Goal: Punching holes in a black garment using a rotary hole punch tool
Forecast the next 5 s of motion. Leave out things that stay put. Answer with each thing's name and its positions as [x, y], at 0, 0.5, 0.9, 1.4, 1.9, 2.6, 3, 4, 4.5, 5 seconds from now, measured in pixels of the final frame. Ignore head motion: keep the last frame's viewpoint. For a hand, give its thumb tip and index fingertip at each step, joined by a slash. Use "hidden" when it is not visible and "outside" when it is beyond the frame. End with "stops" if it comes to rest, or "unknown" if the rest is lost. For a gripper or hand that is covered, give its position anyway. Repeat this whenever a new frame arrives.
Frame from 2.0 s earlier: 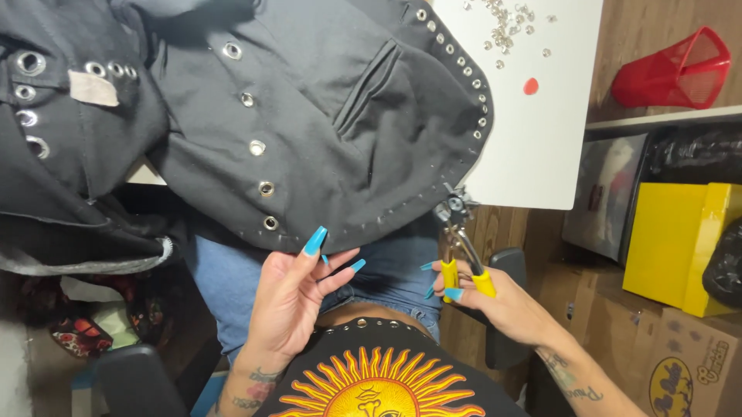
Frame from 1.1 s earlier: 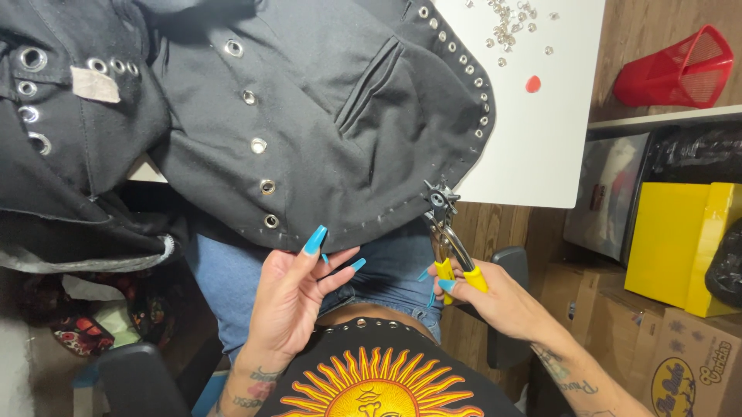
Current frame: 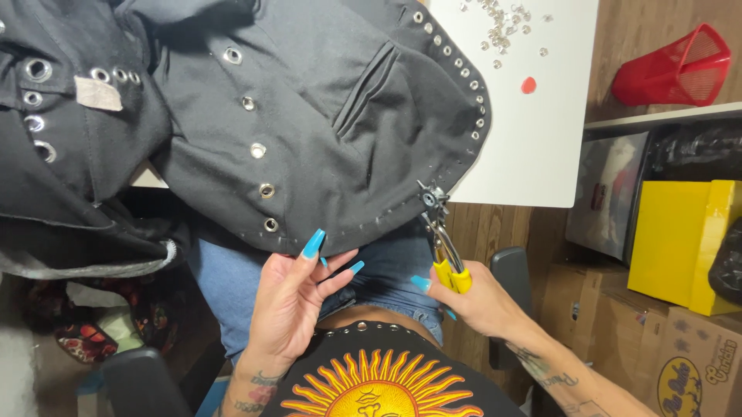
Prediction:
rotary hole punch with yellow handles: [442, 240] [440, 241] [433, 238] [475, 225] [514, 262] [494, 272] [473, 235] [442, 197] [438, 192] [434, 195]
black garment with metal eyelets: [257, 151] [259, 148] [259, 148] [259, 148] [249, 124] [299, 147] [265, 128] stops
left hand: [315, 249]/[332, 243] [437, 293]/[419, 245] [466, 285]/[453, 282] [395, 157]/[413, 156] [400, 61]/[431, 36] [423, 91]/[433, 81] [315, 218]/[318, 224] [283, 214]/[291, 203] [278, 213]/[284, 212] [274, 217]/[280, 222]
right hand: [424, 284]/[449, 300] [423, 289]/[442, 301] [425, 287]/[432, 295] [467, 279]/[454, 276] [504, 328]/[463, 289] [479, 364]/[445, 291] [458, 291]/[437, 260] [458, 269]/[436, 252] [443, 243]/[422, 246] [437, 242]/[418, 238]

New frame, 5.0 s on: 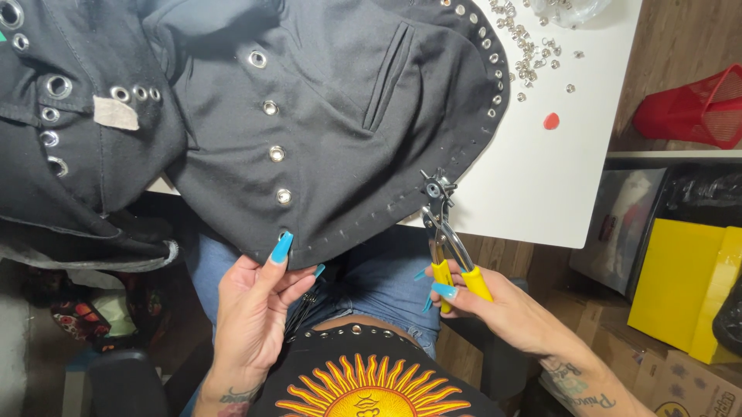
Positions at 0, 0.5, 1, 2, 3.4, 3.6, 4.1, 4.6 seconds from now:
rotary hole punch with yellow handles: [446, 237] [444, 239] [446, 238] [440, 239] [432, 251] [433, 252] [436, 268] [426, 257]
left hand: [282, 247]/[287, 251] [282, 248]/[285, 251] [281, 250]/[284, 253] [279, 249]/[286, 244] [471, 300]/[454, 287] [466, 303]/[448, 269] [336, 241]/[367, 265] [332, 245]/[361, 257]
right hand: [444, 289]/[425, 278] [442, 293]/[425, 280] [444, 292]/[429, 293] [436, 290]/[443, 312] [422, 320]/[428, 327] [421, 317]/[418, 320] [426, 324]/[411, 328] [424, 313]/[399, 298]

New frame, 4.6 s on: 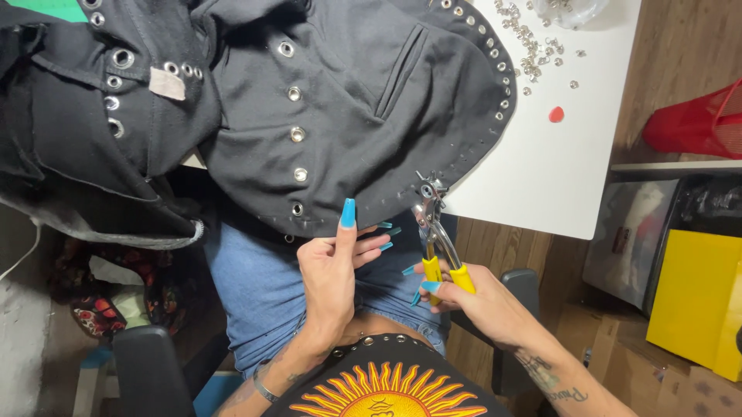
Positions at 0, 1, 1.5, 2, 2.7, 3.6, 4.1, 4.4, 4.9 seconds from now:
rotary hole punch with yellow handles: [437, 234] [437, 235] [438, 235] [444, 243] [456, 242] [439, 243] stops
left hand: [350, 214]/[376, 230] [352, 214]/[380, 231] [470, 262]/[442, 273] [472, 265]/[447, 268] [360, 212]/[357, 207] [327, 217]/[330, 204] [326, 219]/[326, 204] [328, 220]/[327, 207] [326, 221]/[328, 210]
right hand: [436, 285]/[412, 275] [435, 285]/[442, 302] [428, 298]/[441, 308] [431, 303]/[439, 315] [438, 291]/[441, 307] [431, 288]/[419, 299] [433, 292]/[419, 306] [434, 289]/[422, 308] [435, 290]/[424, 314]

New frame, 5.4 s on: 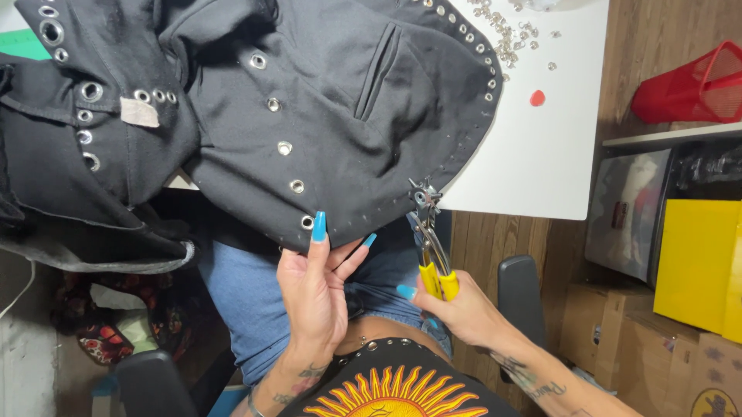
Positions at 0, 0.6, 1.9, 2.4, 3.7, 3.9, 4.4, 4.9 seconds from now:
black garment with metal eyelets: [284, 148] [279, 146] [302, 152] stops
left hand: [320, 229]/[321, 216] [468, 268]/[438, 278] [307, 226]/[300, 227] [305, 226]/[309, 220] [303, 231]/[305, 222] [302, 232]/[306, 223] [303, 232]/[307, 224] [314, 224]/[310, 210]
right hand: [412, 296]/[426, 309] [416, 288]/[420, 291] [439, 301]/[416, 306] [433, 299]/[413, 292] [430, 296]/[420, 315] [432, 297]/[424, 319] [424, 294]/[428, 320] [414, 289]/[422, 296]

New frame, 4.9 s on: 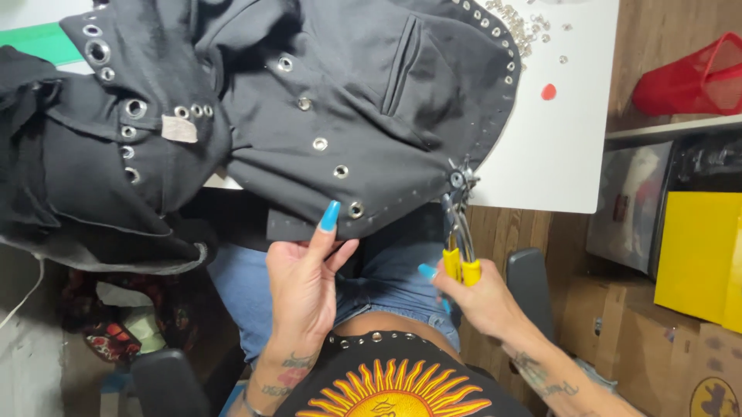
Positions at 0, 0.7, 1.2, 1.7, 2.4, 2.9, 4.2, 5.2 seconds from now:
rotary hole punch with yellow handles: [458, 228] [456, 221] [449, 246] [440, 243] [434, 243] [434, 244] stops
left hand: [334, 216]/[328, 203] [332, 212]/[305, 186] [326, 221]/[307, 197] [321, 224]/[307, 201] [320, 226]/[304, 202] [320, 226]/[309, 207] [319, 230]/[303, 206] [315, 228]/[313, 212]
right hand: [430, 281]/[438, 288] [432, 268]/[444, 283] [432, 297]/[421, 295] [422, 293]/[410, 285] [424, 294]/[412, 282] [427, 296]/[415, 285] [426, 297]/[422, 291] [409, 295]/[405, 288]

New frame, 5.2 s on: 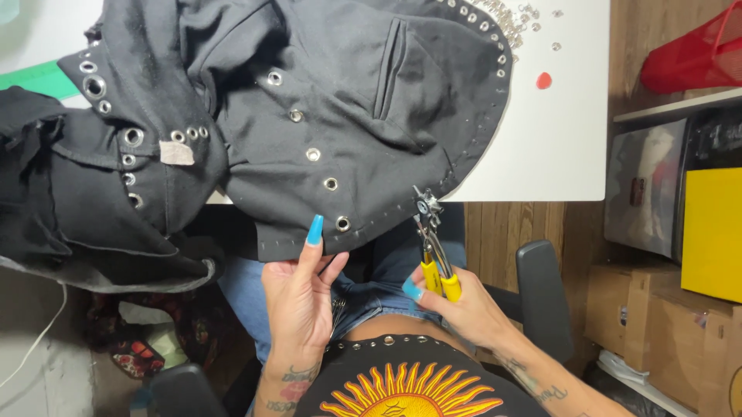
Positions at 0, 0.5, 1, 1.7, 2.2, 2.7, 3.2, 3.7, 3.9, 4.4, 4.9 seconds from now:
rotary hole punch with yellow handles: [432, 243] [424, 257] [419, 255] [420, 255] [421, 257] [418, 259] [416, 258] [425, 253] [435, 247] [458, 180] [439, 184]
black garment with metal eyelets: [313, 155] [312, 153] [310, 152] [311, 152] [311, 152] [311, 156] [311, 156] [311, 156] [316, 150] [305, 127] [291, 108]
left hand: [317, 234]/[314, 219] [321, 237]/[312, 217] [320, 236]/[317, 220] [320, 236]/[321, 225] [321, 236]/[324, 227] [428, 301]/[416, 256] [453, 301]/[434, 298] [411, 272]/[404, 241] [318, 214]/[321, 206] [365, 181]/[345, 169] [374, 135]/[346, 122]
right hand: [417, 295]/[413, 287] [409, 310]/[401, 308] [408, 301]/[397, 296] [409, 303]/[398, 297] [403, 306]/[411, 310] [393, 313]/[415, 317] [392, 318]/[410, 324] [401, 312]/[414, 320] [414, 305]/[419, 308] [427, 245]/[431, 245] [419, 249]/[411, 244]

